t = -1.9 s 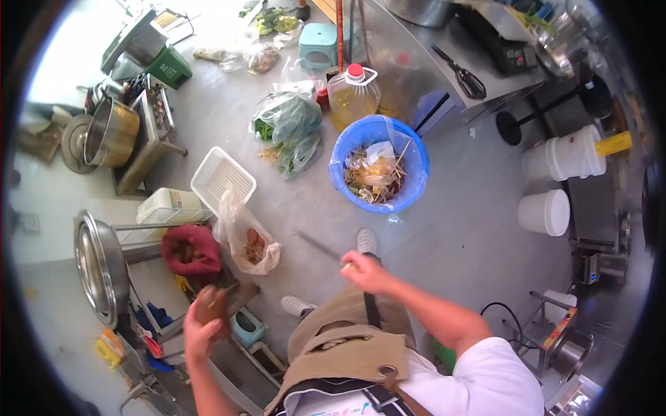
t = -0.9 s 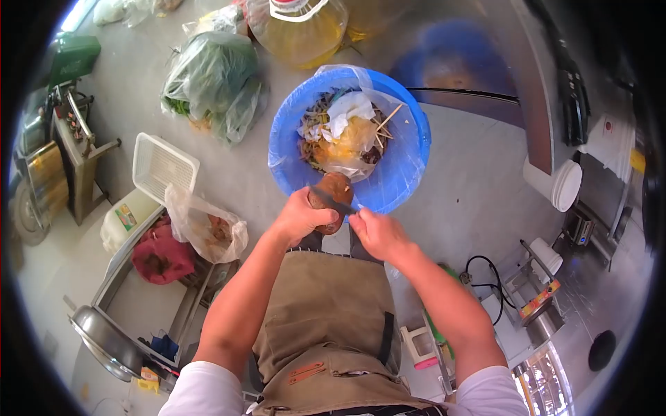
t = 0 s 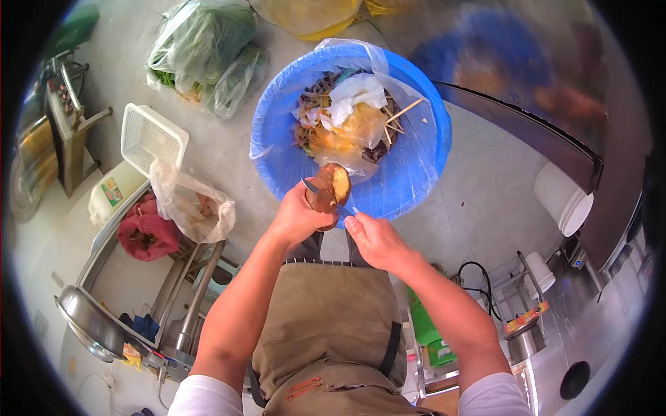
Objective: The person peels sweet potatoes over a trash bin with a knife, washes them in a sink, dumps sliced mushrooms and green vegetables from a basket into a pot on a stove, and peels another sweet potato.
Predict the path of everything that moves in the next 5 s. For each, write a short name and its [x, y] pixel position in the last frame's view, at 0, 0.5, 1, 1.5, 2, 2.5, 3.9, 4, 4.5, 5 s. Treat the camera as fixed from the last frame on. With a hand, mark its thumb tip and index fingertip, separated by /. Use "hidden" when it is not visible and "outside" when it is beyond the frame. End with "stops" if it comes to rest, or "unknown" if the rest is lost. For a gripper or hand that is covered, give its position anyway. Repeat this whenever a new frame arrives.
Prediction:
large brown sweet potato: [328, 192] [309, 193] [329, 187] [325, 194] [317, 198] [316, 200] [313, 190] [312, 192] [307, 196] [326, 188]
small knife with pale handle: [331, 202] [325, 189] [365, 177] [339, 203] [350, 166] [338, 194] [331, 187] [333, 189] [339, 188] [346, 186]
left hand: [337, 216]/[328, 185] [323, 206]/[312, 189] [337, 210]/[326, 174] [331, 215]/[327, 189] [319, 223]/[319, 187] [312, 214]/[317, 187] [315, 212]/[308, 180] [312, 212]/[310, 182] [292, 205]/[314, 188] [333, 210]/[326, 175]
right hand: [347, 221]/[358, 230] [334, 196]/[347, 206] [373, 187]/[372, 206] [352, 215]/[366, 220] [362, 178]/[363, 198] [354, 202]/[365, 214] [343, 198]/[355, 211] [345, 199]/[357, 211] [349, 195]/[361, 211] [360, 205]/[371, 215]

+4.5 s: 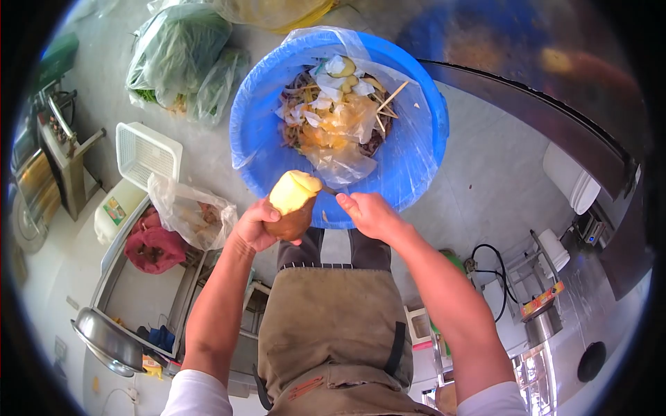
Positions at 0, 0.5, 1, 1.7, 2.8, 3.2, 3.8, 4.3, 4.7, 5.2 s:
large brown sweet potato: [292, 205] [313, 193] [313, 203] [305, 196] [327, 216] [325, 215] [321, 214] [314, 208] [311, 220] [308, 209]
small knife with pale handle: [329, 190] [333, 191] [360, 176] [330, 189] [371, 169] [388, 185] [380, 192] [337, 221] [341, 177] [321, 233]
left hand: [276, 217]/[301, 193] [322, 217]/[312, 179] [311, 221]/[303, 184] [306, 215]/[292, 181] [325, 253]/[329, 182] [307, 369]/[362, 318] [328, 252]/[319, 172] [315, 226]/[314, 184] [306, 246]/[311, 196] [310, 233]/[307, 190]
right hand: [338, 198]/[355, 213] [349, 210]/[363, 219] [363, 182]/[370, 200] [344, 201]/[355, 216] [384, 187]/[378, 216] [397, 198]/[382, 227] [388, 214]/[389, 231] [356, 227]/[373, 231] [352, 187]/[363, 204] [340, 247]/[362, 248]

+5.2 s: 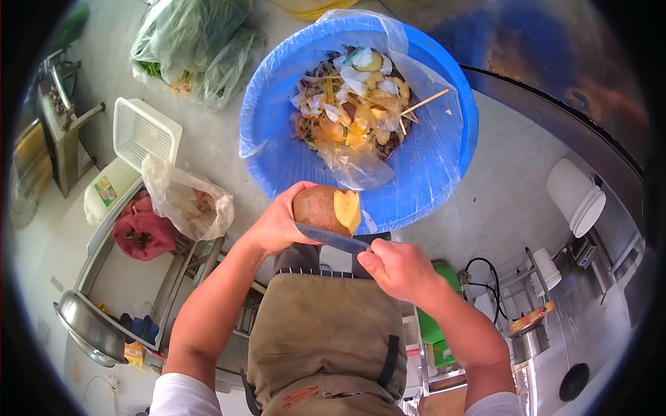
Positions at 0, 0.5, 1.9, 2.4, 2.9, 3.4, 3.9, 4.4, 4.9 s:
large brown sweet potato: [326, 212] [314, 211] [335, 207] [329, 209] [329, 208] [327, 214] [352, 221] [347, 220] [339, 208]
small knife with pale handle: [338, 241] [337, 224] [363, 188] [371, 188] [373, 183] [365, 190] [400, 176] [365, 242] [348, 233]
left hand: [327, 241]/[325, 191] [312, 228]/[314, 191] [345, 231]/[327, 184] [344, 225]/[329, 191] [342, 230]/[327, 195] [336, 236]/[320, 185] [338, 212]/[336, 182] [322, 200]/[330, 188] [314, 189]/[318, 179]
right hand: [359, 259]/[381, 261] [355, 235]/[374, 236] [377, 210]/[382, 228] [379, 200]/[390, 214] [384, 200]/[388, 220] [379, 203]/[379, 222] [400, 196]/[371, 201] [378, 267]/[389, 264] [364, 259]/[381, 260]

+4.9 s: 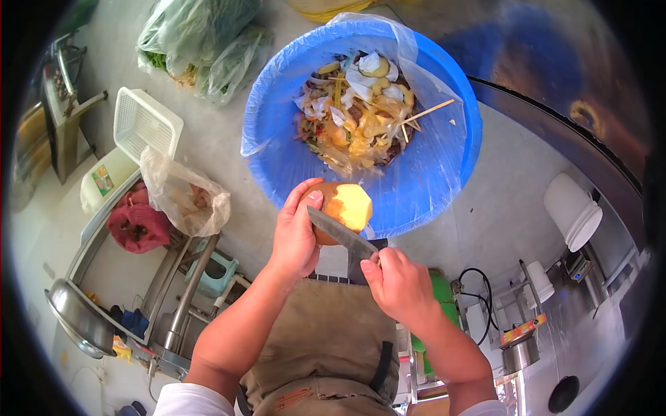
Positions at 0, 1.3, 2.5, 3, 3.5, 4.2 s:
large brown sweet potato: [339, 212] [334, 209] [331, 364] [328, 218] [326, 206] [317, 202]
small knife with pale handle: [348, 238] [340, 228] [400, 189] [400, 191] [342, 224] [332, 209]
left hand: [316, 192]/[320, 182] [308, 182]/[322, 179] outside/[264, 371] [300, 188]/[319, 177] [327, 220]/[323, 174] [315, 210]/[317, 182]
right hand: [363, 264]/[379, 266] [355, 253]/[372, 255] [405, 211]/[383, 232] [392, 215]/[375, 223] [359, 248]/[371, 250] [356, 220]/[372, 222]

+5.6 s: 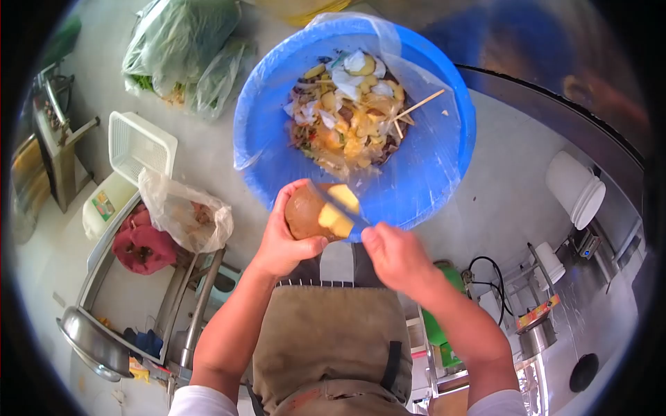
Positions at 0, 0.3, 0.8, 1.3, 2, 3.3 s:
large brown sweet potato: [321, 212] [315, 210] [318, 213] [309, 404] hidden hidden
small knife with pale handle: [347, 212] [353, 209] [352, 211] [383, 192] [391, 218] hidden
left hand: [326, 241]/[307, 183] [322, 240]/[302, 186] [314, 235]/[312, 187] outside/[302, 350] unknown
right hand: [365, 235]/[379, 243] [365, 217]/[376, 230] [365, 221]/[375, 232] [391, 211]/[389, 237] [402, 238]/[399, 260] unknown

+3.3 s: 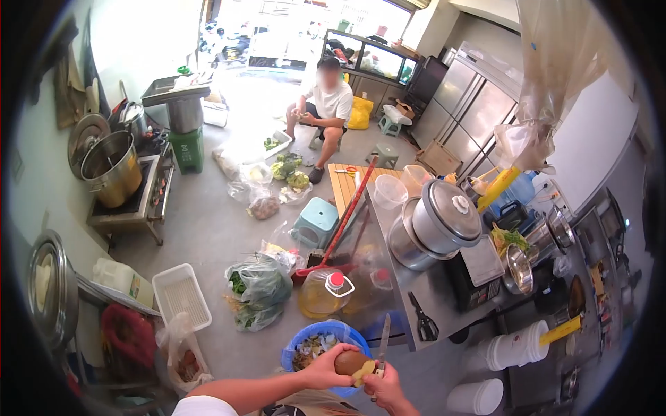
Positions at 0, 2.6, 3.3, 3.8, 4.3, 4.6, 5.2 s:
large brown sweet potato: [353, 366] hidden hidden outside [393, 400] [342, 379] [322, 366]
small knife with pale handle: [383, 345] hidden outside [407, 415] [398, 403] [356, 363] [323, 372]
left hand: [355, 381]/[358, 352] outside unknown
right hand: [364, 377]/[370, 366] outside outside outside [391, 415]/[388, 414] [358, 375]/[352, 377] [332, 379]/[335, 382]

